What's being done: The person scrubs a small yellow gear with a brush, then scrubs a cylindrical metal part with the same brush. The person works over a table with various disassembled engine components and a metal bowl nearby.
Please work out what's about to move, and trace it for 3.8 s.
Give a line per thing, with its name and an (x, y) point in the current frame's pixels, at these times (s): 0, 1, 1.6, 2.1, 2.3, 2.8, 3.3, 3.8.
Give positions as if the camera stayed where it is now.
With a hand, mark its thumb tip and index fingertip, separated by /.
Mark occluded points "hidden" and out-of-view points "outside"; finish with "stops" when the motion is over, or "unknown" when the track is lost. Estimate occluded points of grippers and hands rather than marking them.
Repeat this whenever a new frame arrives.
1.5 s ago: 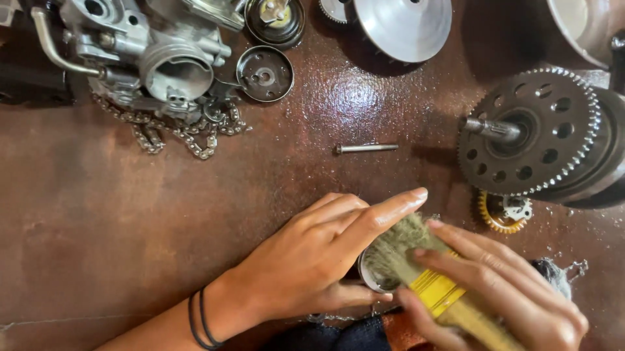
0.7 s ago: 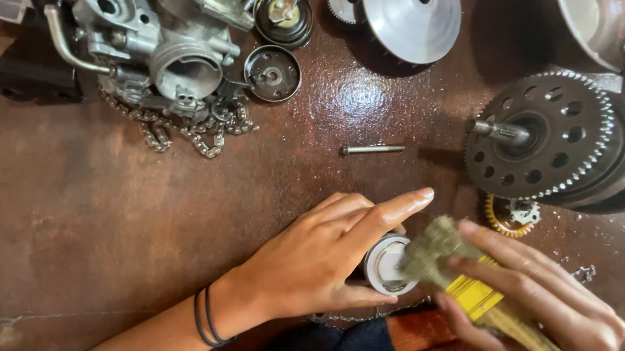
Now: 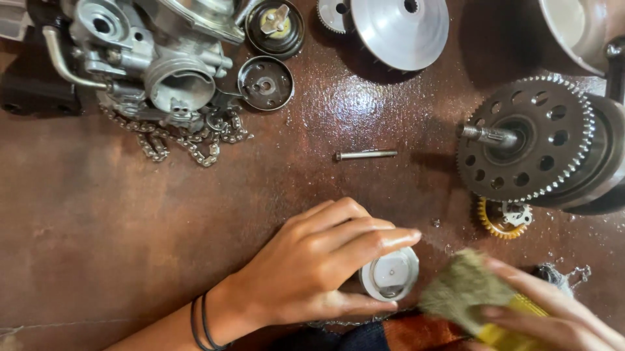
paintbrush with yellow band and wooden handle: (510, 325) (518, 323) (513, 305) (465, 311) (464, 308) (506, 278) (521, 287) (412, 304)
left hand: (394, 306)/(408, 233) (404, 317)/(413, 235) (374, 295)/(429, 224) (378, 304)/(418, 223) (379, 302)/(421, 223) (375, 295)/(420, 211) (364, 293)/(411, 225) (377, 302)/(405, 239)
right hand: (489, 338)/(484, 314) (506, 310)/(494, 279) (476, 313)/(482, 288) (428, 316)/(450, 279) (431, 308)/(451, 271) (486, 276)/(503, 237) (529, 267)/(526, 238) (424, 336)/(410, 299)

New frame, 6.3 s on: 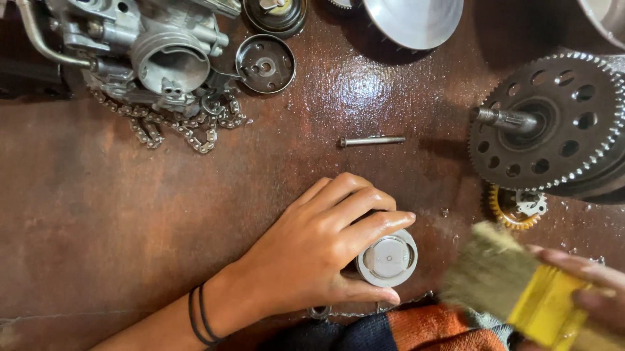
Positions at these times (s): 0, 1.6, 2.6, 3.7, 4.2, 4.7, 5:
paintbrush with yellow band and wooden handle: (547, 306) (479, 307) (483, 296) (465, 301) (441, 318) (448, 278) (460, 267)
cylindrical metal piston: (387, 257) (383, 266) (385, 268) (378, 264) (386, 261) (377, 267) (371, 272)
left hand: (391, 309)/(406, 219) (383, 304)/(407, 227) (393, 304)/(411, 227) (371, 300)/(399, 221) (362, 290)/(413, 198) (373, 288)/(408, 181) (387, 306)/(403, 175)
right hand: (566, 298)/(536, 256) (557, 304)/(568, 256) (488, 319)/(491, 273) (463, 307)/(447, 275) (450, 328)/(452, 312) (438, 306)/(466, 271) (456, 309)/(459, 288)

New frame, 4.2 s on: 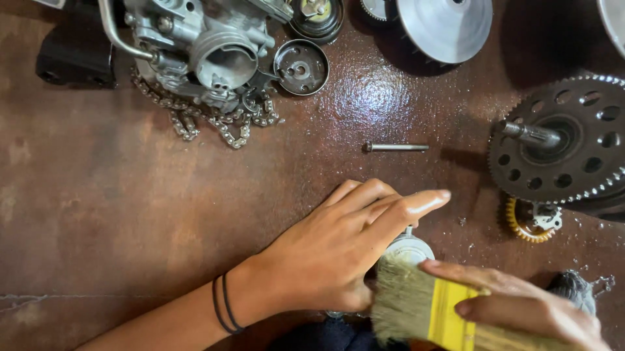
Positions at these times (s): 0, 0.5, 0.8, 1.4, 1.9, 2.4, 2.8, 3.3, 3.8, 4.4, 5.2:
paintbrush with yellow band and wooden handle: (453, 315) (465, 275) (469, 269) (470, 277) (477, 284) (460, 289) (429, 312) (412, 333) (467, 271) (467, 313) (475, 277)
cylindrical metal piston: (407, 255) (400, 261) (394, 264) (401, 261) (394, 258) (404, 247) (403, 256) (402, 257) (402, 264) (405, 262) (411, 260)
left hand: (380, 284)/(437, 196) (392, 282)/(436, 179) (405, 299)/(434, 172) (409, 301)/(435, 177) (404, 292)/(439, 178) (386, 282)/(441, 187) (411, 301)/(439, 181) (394, 293)/(436, 180) (404, 308)/(443, 187) (408, 306)/(443, 187) (414, 302)/(453, 198)
right hand: (462, 325)/(465, 310) (453, 302)/(483, 269) (464, 310)/(468, 290) (434, 309)/(466, 286) (457, 310)/(477, 289) (458, 302)/(477, 274) (549, 286)/(550, 249) (433, 333)/(435, 291) (472, 293)/(480, 258) (499, 296)/(494, 250) (482, 307)/(461, 262)

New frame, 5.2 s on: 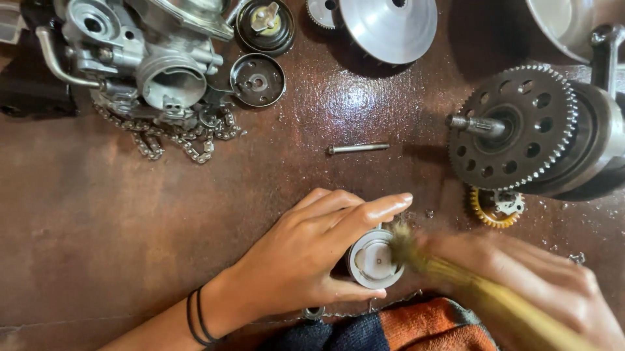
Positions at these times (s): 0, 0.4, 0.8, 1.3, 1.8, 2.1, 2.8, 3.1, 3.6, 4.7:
paintbrush with yellow band and wooden handle: (439, 270) (392, 299) (381, 316) (375, 322) (423, 310) (418, 308) (417, 298) (412, 296) (434, 252) (444, 267)
cylindrical metal piston: (375, 258) (373, 256) (377, 260) (377, 264) (372, 269) (372, 270) (374, 271) (375, 270) (371, 272) (363, 278)
left hand: (384, 299)/(406, 197) (383, 302)/(395, 181) (374, 297)/(394, 178) (377, 301)/(397, 179) (381, 308)/(396, 182) (361, 293)/(397, 183) (383, 315)/(400, 185) (378, 313)/(400, 187) (377, 319)/(399, 188) (378, 318)/(400, 190)
right hand: (448, 298)/(426, 257) (397, 307)/(394, 268) (370, 330)/(365, 290) (396, 338)/(384, 303) (431, 321)/(408, 276) (418, 313)/(403, 278) (429, 316)/(410, 272) (431, 323)/(413, 272) (441, 266)/(448, 235) (498, 285)/(492, 246)

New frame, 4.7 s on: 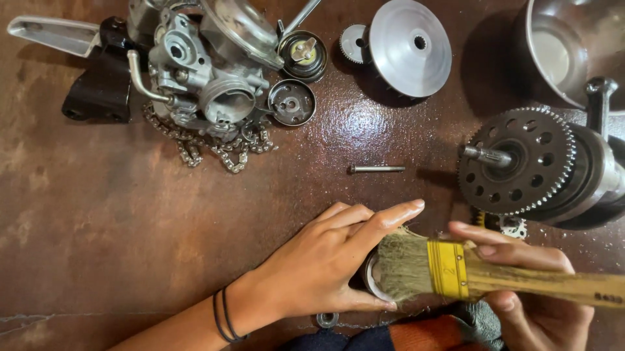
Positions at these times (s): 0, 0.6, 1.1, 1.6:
paintbrush with yellow band and wooden handle: (448, 269) (432, 284) (427, 294) (429, 294)
cylindrical metal piston: (381, 274) (388, 266) (393, 259) (397, 255)
left hand: (390, 312)/(415, 200) (383, 302)/(417, 201) (392, 309)/(419, 200) (389, 294)/(417, 197)
right hand: (493, 284)/(489, 252) (473, 318)/(466, 288) (457, 319)/(458, 306) (459, 320)/(458, 306)

